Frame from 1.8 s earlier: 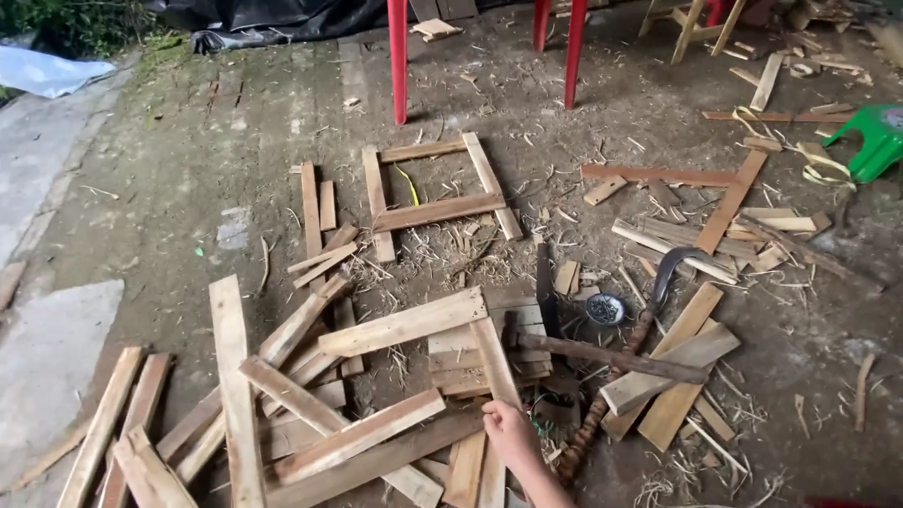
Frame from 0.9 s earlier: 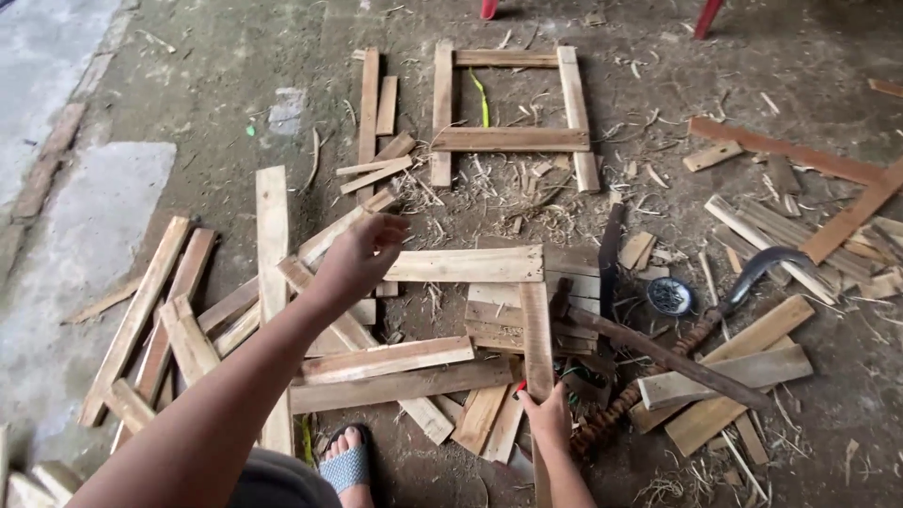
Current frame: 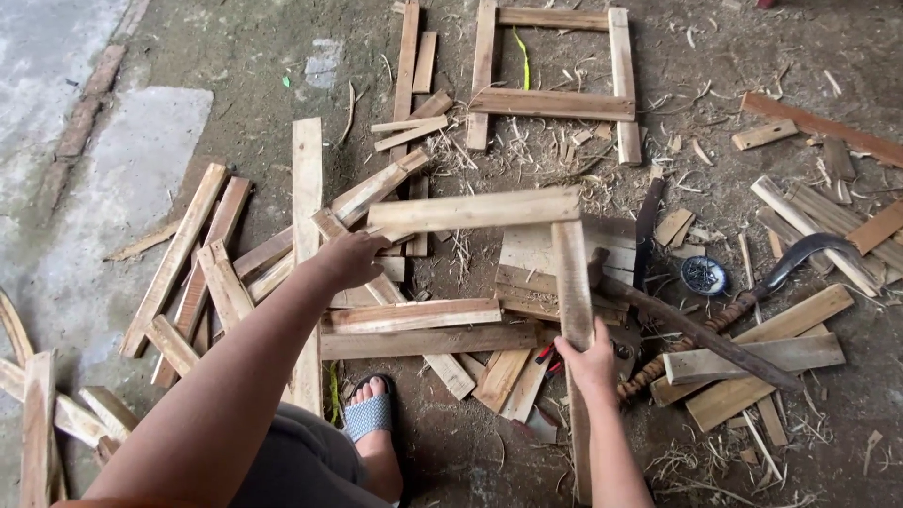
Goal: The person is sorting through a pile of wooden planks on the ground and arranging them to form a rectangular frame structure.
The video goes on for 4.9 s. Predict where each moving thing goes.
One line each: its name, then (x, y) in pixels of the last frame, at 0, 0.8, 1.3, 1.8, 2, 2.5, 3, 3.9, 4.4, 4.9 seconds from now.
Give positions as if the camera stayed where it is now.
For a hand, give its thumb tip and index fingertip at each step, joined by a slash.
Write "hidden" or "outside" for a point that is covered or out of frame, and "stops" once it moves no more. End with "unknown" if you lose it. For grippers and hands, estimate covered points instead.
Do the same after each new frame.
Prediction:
L-shaped wooden frame piece: (570, 257) (742, 266) (724, 273) (739, 243) (745, 234) (759, 241) (674, 255) (669, 260) (623, 287) (609, 276)
pale plank with reddish streak: (412, 313) (412, 313) (400, 292) (311, 238) (294, 257) stops
gray-brown flat plank: (427, 340) (427, 340) (427, 340) (427, 340) (417, 336) (444, 325) (455, 292) (396, 215) (522, 236) (496, 213)
left hand: (377, 268)/(385, 251) (416, 343)/(427, 292) (414, 298)/(408, 300) (386, 295)/(391, 259) (431, 369)/(434, 320) (445, 339)/(455, 316) (465, 292)/(464, 286) (388, 209)/(396, 204) (500, 250)/(504, 251) (479, 232)/(470, 227)
right hand: (548, 338)/(587, 317) (696, 310)/(697, 301) (693, 308)/(691, 298) (675, 313)/(689, 309) (674, 318)/(687, 311) (680, 326)/(689, 323) (618, 335)/(642, 342) (636, 351)/(657, 351) (591, 337)/(603, 346) (567, 337)/(590, 339)

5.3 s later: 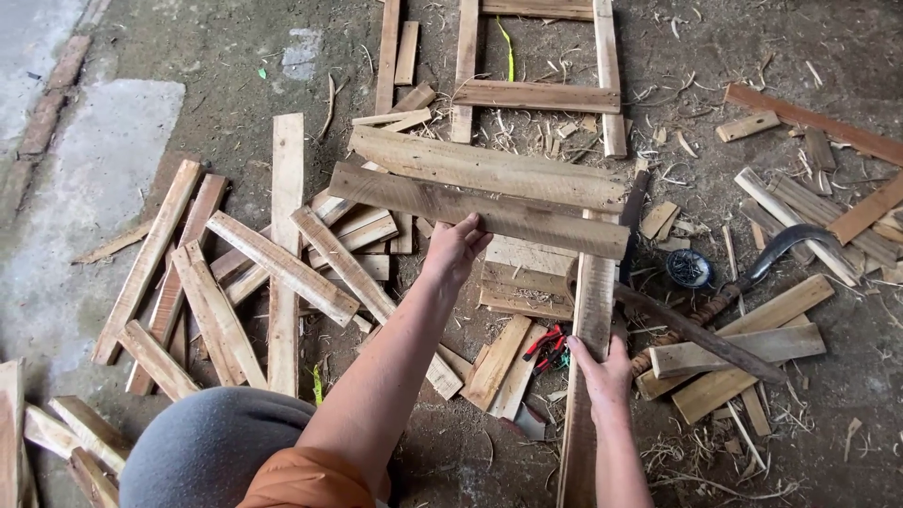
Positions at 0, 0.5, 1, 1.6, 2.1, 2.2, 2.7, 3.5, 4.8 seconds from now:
L-shaped wooden frame piece: (597, 271) (591, 272) (605, 277) (685, 280) (680, 254) (665, 249) (670, 241) (641, 225) (663, 215)
gray-brown flat plank: (477, 210) (476, 210) (475, 240) (342, 299) stops
wooden-handled claw hammer: (670, 320) (670, 320) (670, 320) (670, 320) (670, 320) (670, 320) (670, 320) (670, 320) (639, 332)
left hand: (471, 215)/(467, 216) (470, 214)/(466, 215) (454, 243)/(456, 242) (357, 294)/(345, 302) (382, 171)/(378, 180) (398, 168)/(393, 173) (439, 246)/(433, 241) (468, 298)/(455, 293) (494, 277)/(481, 259)
right hand: (569, 342)/(585, 338) (567, 344)/(580, 335) (581, 347)/(598, 338) (639, 359)/(659, 365) (649, 345)/(674, 341) (643, 340)/(664, 334) (676, 325)/(697, 318) (676, 284)/(692, 270) (622, 352)/(641, 344)

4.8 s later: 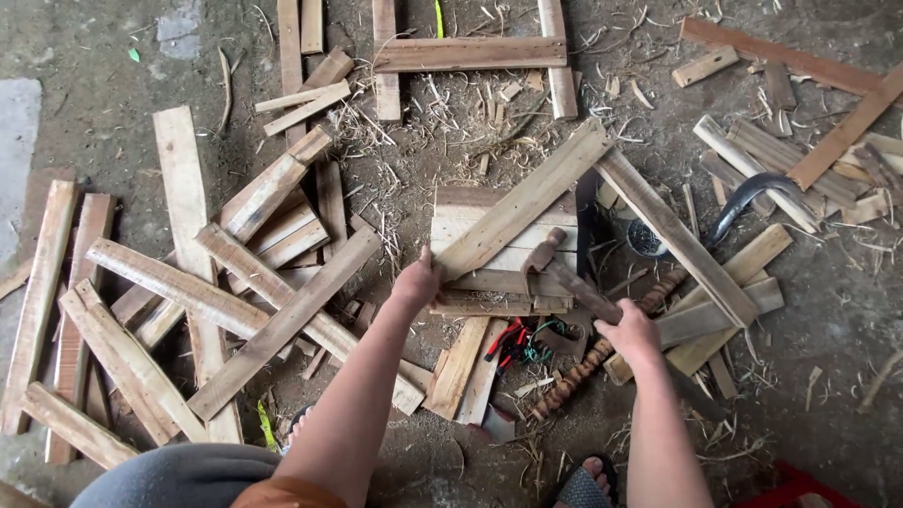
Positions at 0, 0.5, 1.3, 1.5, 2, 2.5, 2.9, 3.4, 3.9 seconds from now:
L-shaped wooden frame piece: (625, 181) (642, 178) (650, 186) (647, 191) (632, 189) (626, 197) (647, 194) (654, 187) (657, 187)
wooden-handled claw hammer: (610, 313) (573, 325) (538, 344) (562, 354) (575, 359) (574, 360) (576, 373) (575, 361) (575, 361)
left hand: (450, 273)/(434, 251) (464, 275)/(443, 252) (454, 274)/(436, 259) (450, 275)/(431, 255) (468, 267)/(434, 240) (464, 272)/(447, 241) (458, 279)/(441, 251) stops
right hand: (595, 327)/(613, 314) (573, 341)/(586, 341) (536, 343)/(544, 356) (553, 353)/(561, 358) (569, 361)/(582, 362) (563, 370)/(583, 353) (565, 362)/(572, 328) (506, 354)/(507, 324) (480, 314)/(476, 277)

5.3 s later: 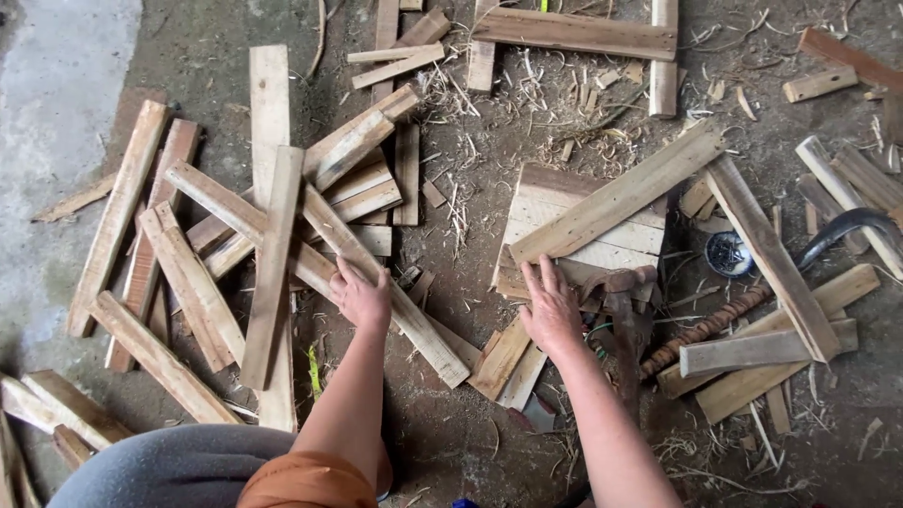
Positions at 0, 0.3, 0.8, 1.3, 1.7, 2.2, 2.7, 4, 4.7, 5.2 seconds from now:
pale plank with reddish streak: (247, 223) (252, 223) (257, 226) (268, 236) stops
long pale wooden plank: (384, 286) (384, 286) (384, 287) (455, 305) (433, 282) (498, 296) (497, 314) (543, 371) (472, 293) (469, 294)
left hand: (385, 270)/(336, 256) (394, 275)/(338, 258) (399, 282)/(337, 268) (473, 295)/(443, 294) (428, 262)/(414, 260) (511, 294)/(492, 288) (479, 286)/(496, 282) (544, 363)/(544, 365) (448, 284)/(453, 279) (453, 288)/(456, 279)
right hand: (526, 305)/(525, 262) (526, 304)/(526, 261) (524, 304)/(524, 261) (522, 300)/(527, 260) (523, 299)/(528, 261) (532, 284)/(530, 258) (533, 284)/(535, 252) (536, 271)/(525, 238) (541, 260)/(539, 220) (550, 274)/(547, 245)

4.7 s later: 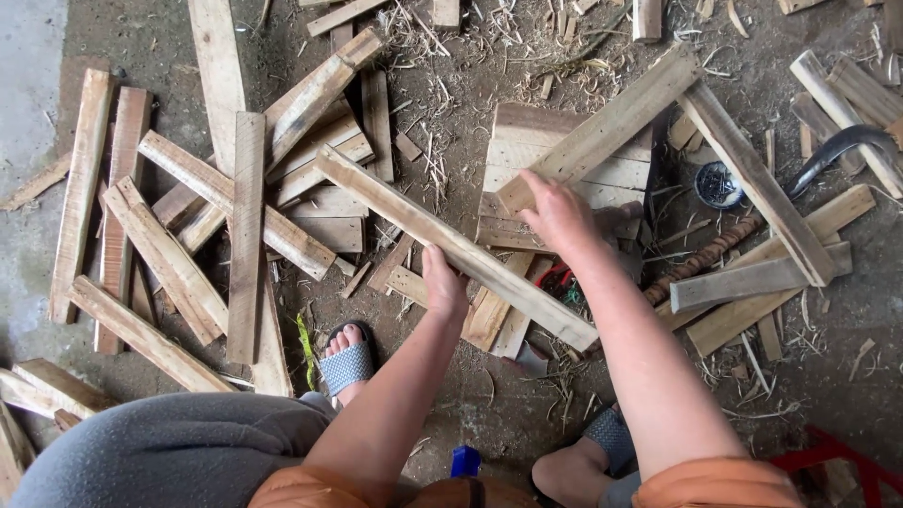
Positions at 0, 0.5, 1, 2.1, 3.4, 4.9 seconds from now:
gray-brown flat plank: (246, 238) (246, 238) (246, 238) (246, 238) (246, 238) (208, 236)
long pale wooden plank: (456, 248) (435, 252) (386, 249) (64, 368) (246, 336) (246, 336)
light tan wooden plank: (154, 339) (154, 339) (154, 339) (154, 339) (182, 369) (145, 343)
left hand: (430, 242)/(436, 237) (434, 245)/(438, 235) (390, 221)/(390, 212) (141, 342)/(134, 325) (261, 397)/(200, 396) (167, 367)/(178, 353)
right hand: (523, 207)/(518, 164) (534, 222)/(529, 191) (527, 246)/(531, 200) (538, 242)/(539, 194) (540, 242)/(542, 191) (542, 243)/(548, 190)

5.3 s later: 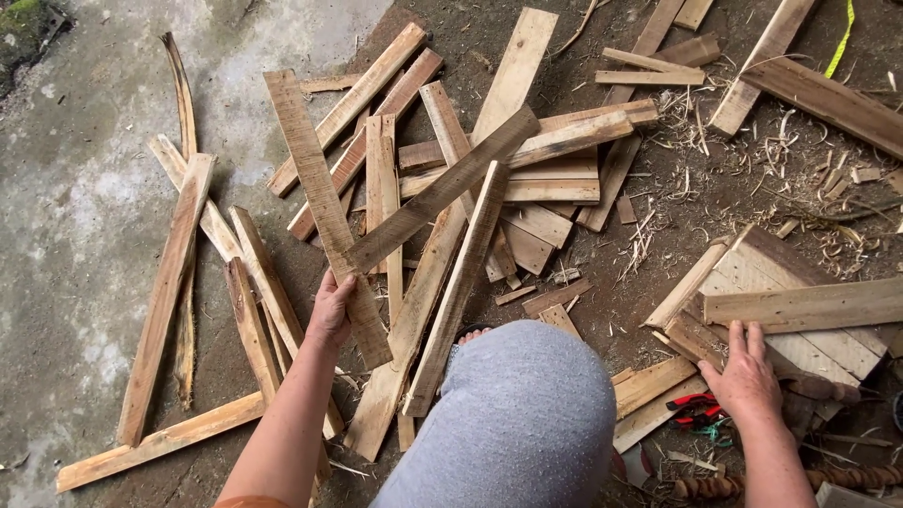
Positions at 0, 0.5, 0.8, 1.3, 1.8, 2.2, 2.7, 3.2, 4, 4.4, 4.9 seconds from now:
gray-brown flat plank: (440, 189) (490, 207) stops
light tan wooden plank: (329, 220) (422, 272) (423, 279) (423, 279) (423, 279) (423, 279) (427, 277) (393, 235) (627, 312) (664, 353) (672, 334)
reddish-brown plank with pale edge: (360, 150) (360, 150) (360, 150) (361, 138) (375, 140) (378, 150) (394, 165) stops
left hand: (352, 278)/(351, 263) (396, 324)/(404, 309) (332, 256)/(321, 238) (309, 231)/(286, 205) (339, 243)/(316, 221) (348, 264)/(347, 264) (415, 348)/(388, 307) (343, 301)/(331, 273) (611, 256)/(633, 270) (640, 315)/(665, 315) (657, 297)/(680, 295)
right hand: (705, 364)/(739, 320) (707, 363)/(742, 319) (711, 367)/(747, 321) (712, 382)/(749, 337) (715, 380)/(754, 337) (717, 378)/(756, 332) (714, 370)/(753, 327) (720, 362)/(746, 326) (717, 338)/(731, 326) (730, 327)/(734, 320) (685, 351)/(727, 318)

